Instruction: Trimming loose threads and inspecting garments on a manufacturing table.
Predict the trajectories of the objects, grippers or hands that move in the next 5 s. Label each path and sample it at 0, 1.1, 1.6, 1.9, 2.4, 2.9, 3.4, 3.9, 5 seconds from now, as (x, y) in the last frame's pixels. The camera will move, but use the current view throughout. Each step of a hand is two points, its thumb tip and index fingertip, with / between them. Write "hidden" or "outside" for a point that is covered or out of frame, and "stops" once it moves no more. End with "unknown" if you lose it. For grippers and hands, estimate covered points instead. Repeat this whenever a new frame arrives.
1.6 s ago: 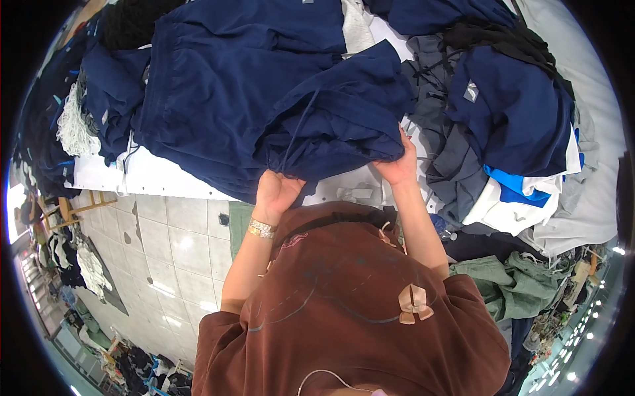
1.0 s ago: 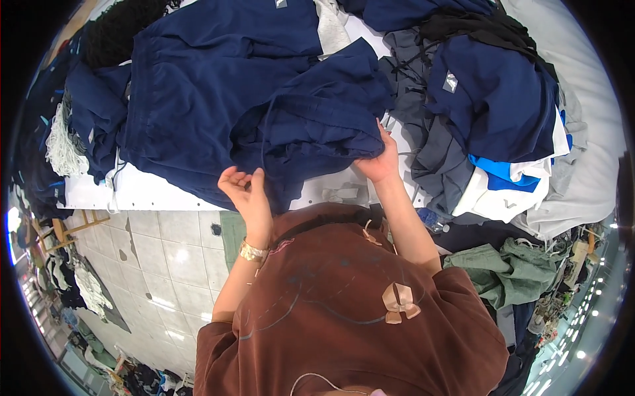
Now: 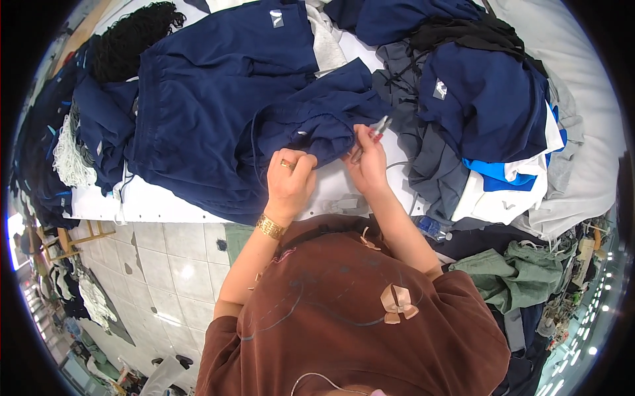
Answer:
navy blue shorts: (313, 121) (358, 107) (313, 143) (315, 154) (315, 157) (317, 159) (315, 161) stops
red-handled thread snips: (372, 137) outside (331, 102) (318, 113) (316, 105) (315, 110) (314, 131) stops
left hand: (308, 167)/(312, 163) (322, 78)/(276, 19) (279, 137)/(282, 127) (282, 138)/(275, 121) (287, 150)/(277, 123) (290, 155)/(287, 138) unknown
right hand: (364, 126)/(352, 123) (302, 49)/(305, 38) (300, 129)/(311, 121) (298, 140)/(311, 132) (292, 123)/(301, 130) (292, 133)/(299, 139) (307, 145)/(329, 133) (302, 150)/(327, 135) (306, 145)/(331, 136)

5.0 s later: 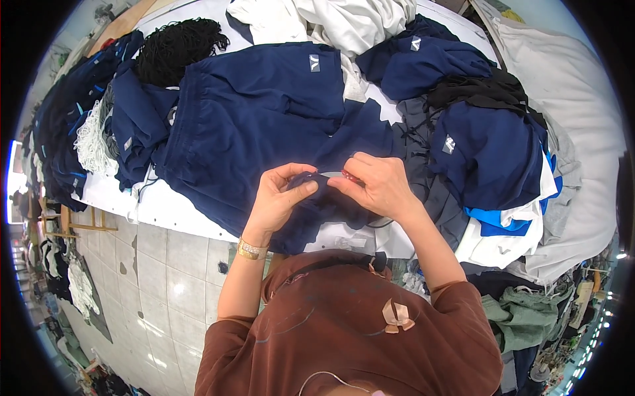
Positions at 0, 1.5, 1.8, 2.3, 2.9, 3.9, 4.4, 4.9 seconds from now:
red-handled thread snips: (342, 176) (339, 176) (341, 176) (338, 176) (340, 173) (348, 160) (352, 154) (347, 158)

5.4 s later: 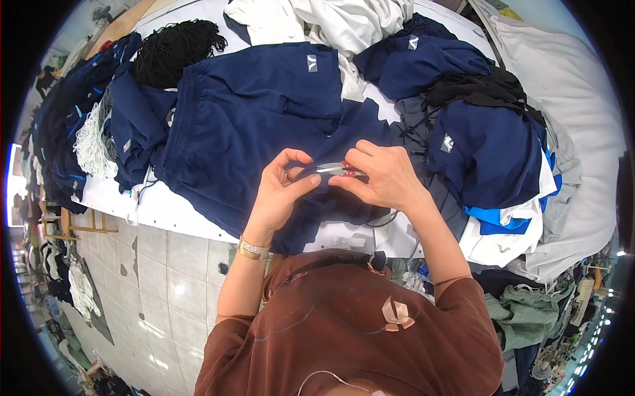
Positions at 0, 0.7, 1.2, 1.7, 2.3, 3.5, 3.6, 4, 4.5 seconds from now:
navy blue shorts: (337, 198) (344, 197) (341, 191) (340, 200) (340, 200) (341, 200) (341, 199) (348, 184) (343, 172)
red-handled thread snips: (341, 169) (349, 150) (348, 158) (346, 172) (346, 172) (344, 174) (345, 174) (370, 141) (387, 173)
left hand: (317, 179)/(309, 160) (329, 185)/(330, 168) (316, 182)/(319, 166) (318, 185)/(322, 168) (321, 187)/(324, 170) (324, 186)/(327, 170) (324, 185)/(327, 170) (322, 183)/(328, 167) (284, 168)/(287, 148)
right hand: (338, 181)/(358, 168) (333, 168)/(336, 173) (345, 162)/(360, 167) (339, 186)/(365, 173) (340, 185)/(365, 175) (339, 186)/(360, 176) (339, 186)/(361, 175) (366, 146)/(374, 155) (370, 188)/(384, 183)

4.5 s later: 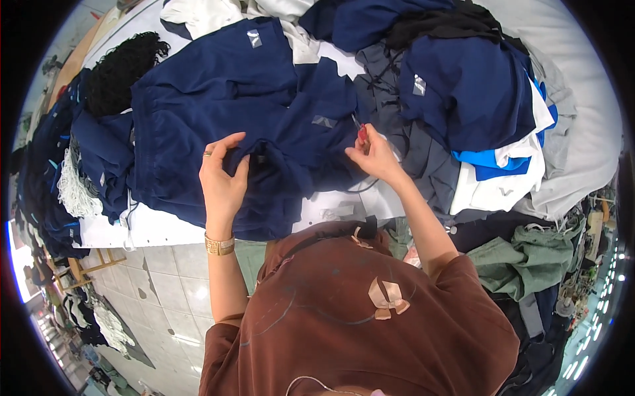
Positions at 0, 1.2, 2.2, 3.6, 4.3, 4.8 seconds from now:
navy blue shorts: (308, 144) (270, 148) (256, 152) (270, 142) (293, 127) (333, 40)
red-handled thread snips: (361, 132) (368, 69) hidden hidden (368, 148) (368, 148)
left hand: (244, 157)/(241, 135) (191, 173)/(189, 160) (217, 158)/(222, 146) (242, 223)/(222, 183) (264, 224)/(260, 220) (230, 126)/(201, 130)
right hand: (346, 152)/(361, 143) (352, 97)/(373, 83) (300, 129)/(294, 118) (343, 148)/(346, 134) (354, 46)/(366, 41) outside

